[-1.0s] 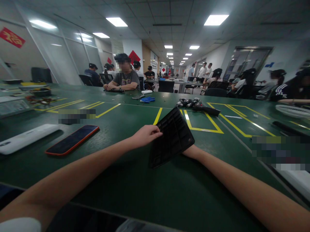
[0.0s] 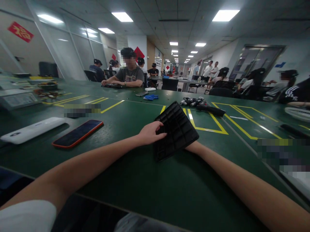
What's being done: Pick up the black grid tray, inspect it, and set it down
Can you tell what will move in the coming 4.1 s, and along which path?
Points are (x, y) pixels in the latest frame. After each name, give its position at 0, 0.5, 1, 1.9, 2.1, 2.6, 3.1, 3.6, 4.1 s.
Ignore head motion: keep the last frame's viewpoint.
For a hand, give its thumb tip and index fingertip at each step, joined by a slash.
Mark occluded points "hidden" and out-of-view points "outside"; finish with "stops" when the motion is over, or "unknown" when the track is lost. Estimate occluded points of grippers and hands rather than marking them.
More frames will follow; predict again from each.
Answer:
black grid tray: (175, 130) (127, 107) (123, 109) (123, 109) (123, 109) (123, 109) (124, 108) (170, 125) (177, 130)
small black plastic bracket: hidden (214, 123) (213, 125) (213, 125) (213, 125) (213, 125) (213, 123) (180, 132) hidden
left hand: (165, 133)/(163, 127) (130, 108)/(123, 109) (144, 125)/(151, 123) (160, 137)/(157, 137) (148, 128)/(144, 128) (125, 104)/(127, 107) (128, 110)/(124, 110) (162, 127)/(160, 124) (168, 134)/(165, 128)
right hand: (172, 134)/(167, 127) (211, 123)/(213, 119) (183, 136)/(183, 128) (210, 124)/(216, 124) (211, 125)/(215, 124) (210, 125)/(214, 123) (212, 125)/(218, 124) (174, 133)/(174, 125) (173, 135)/(166, 125)

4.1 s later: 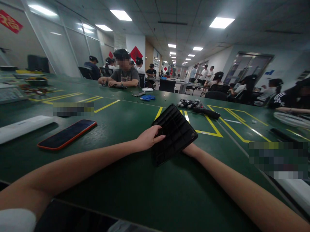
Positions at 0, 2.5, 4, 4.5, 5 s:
black grid tray: (174, 133) (172, 133) (117, 110) stops
left hand: (164, 137)/(162, 130) (159, 131)/(156, 130) (144, 127)/(150, 125) (164, 151)/(168, 146) (146, 126)/(143, 127)
right hand: (169, 138)/(163, 128) (167, 137)/(164, 124) (157, 150)/(153, 141) (213, 127)/(219, 124) (214, 130)/(218, 127)

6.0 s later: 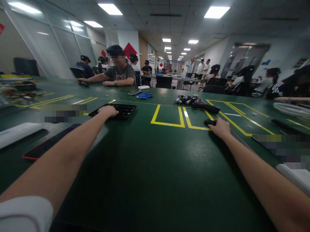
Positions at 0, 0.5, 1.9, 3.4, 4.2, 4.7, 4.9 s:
black grid tray: (115, 111) (167, 126) (174, 140) (176, 142) (127, 101) (113, 109) (114, 109)
small black plastic bracket: (212, 123) (181, 134) hidden hidden (205, 112) (220, 124) (220, 124)
left hand: (120, 113)/(115, 114) (161, 126)/(159, 124) (156, 133)/(155, 132) (155, 131)/(154, 129) (129, 104)/(120, 108) (121, 106)/(124, 104) (149, 131)/(160, 127)
right hand: (209, 124)/(212, 121) (169, 137)/(168, 128) (169, 142)/(162, 129) (167, 140)/(160, 130) (201, 115)/(201, 109) (201, 120)/(204, 114) (170, 148)/(167, 135)

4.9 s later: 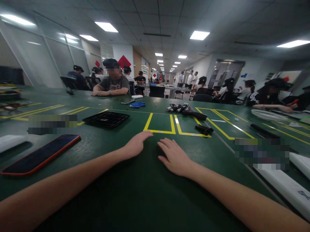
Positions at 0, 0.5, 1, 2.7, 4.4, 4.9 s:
black grid tray: (107, 119) (107, 119) (107, 119) (110, 119) (166, 145) (166, 146)
left hand: (142, 139)/(152, 135) (162, 181)/(171, 175) (168, 198)/(174, 193) (113, 119)/(105, 119) (138, 134)/(137, 134) (152, 139)/(151, 139)
right hand: (161, 155)/(158, 142) (151, 178)/(144, 155) (151, 179)/(147, 176) (199, 130)/(201, 128) (164, 150)/(157, 140) unknown

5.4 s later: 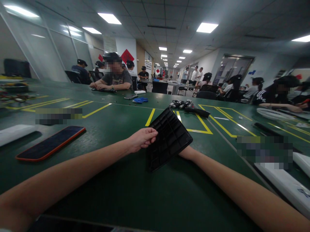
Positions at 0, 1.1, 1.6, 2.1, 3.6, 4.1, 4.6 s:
black grid tray: (168, 139) (168, 138) (162, 129) (117, 113) (114, 114) (114, 114) hidden
left hand: (159, 134)/(155, 136) (154, 134)/(153, 132) (153, 132)/(149, 128) (123, 113)/(114, 113) (149, 130)/(147, 130) (119, 104)/(120, 106) unknown

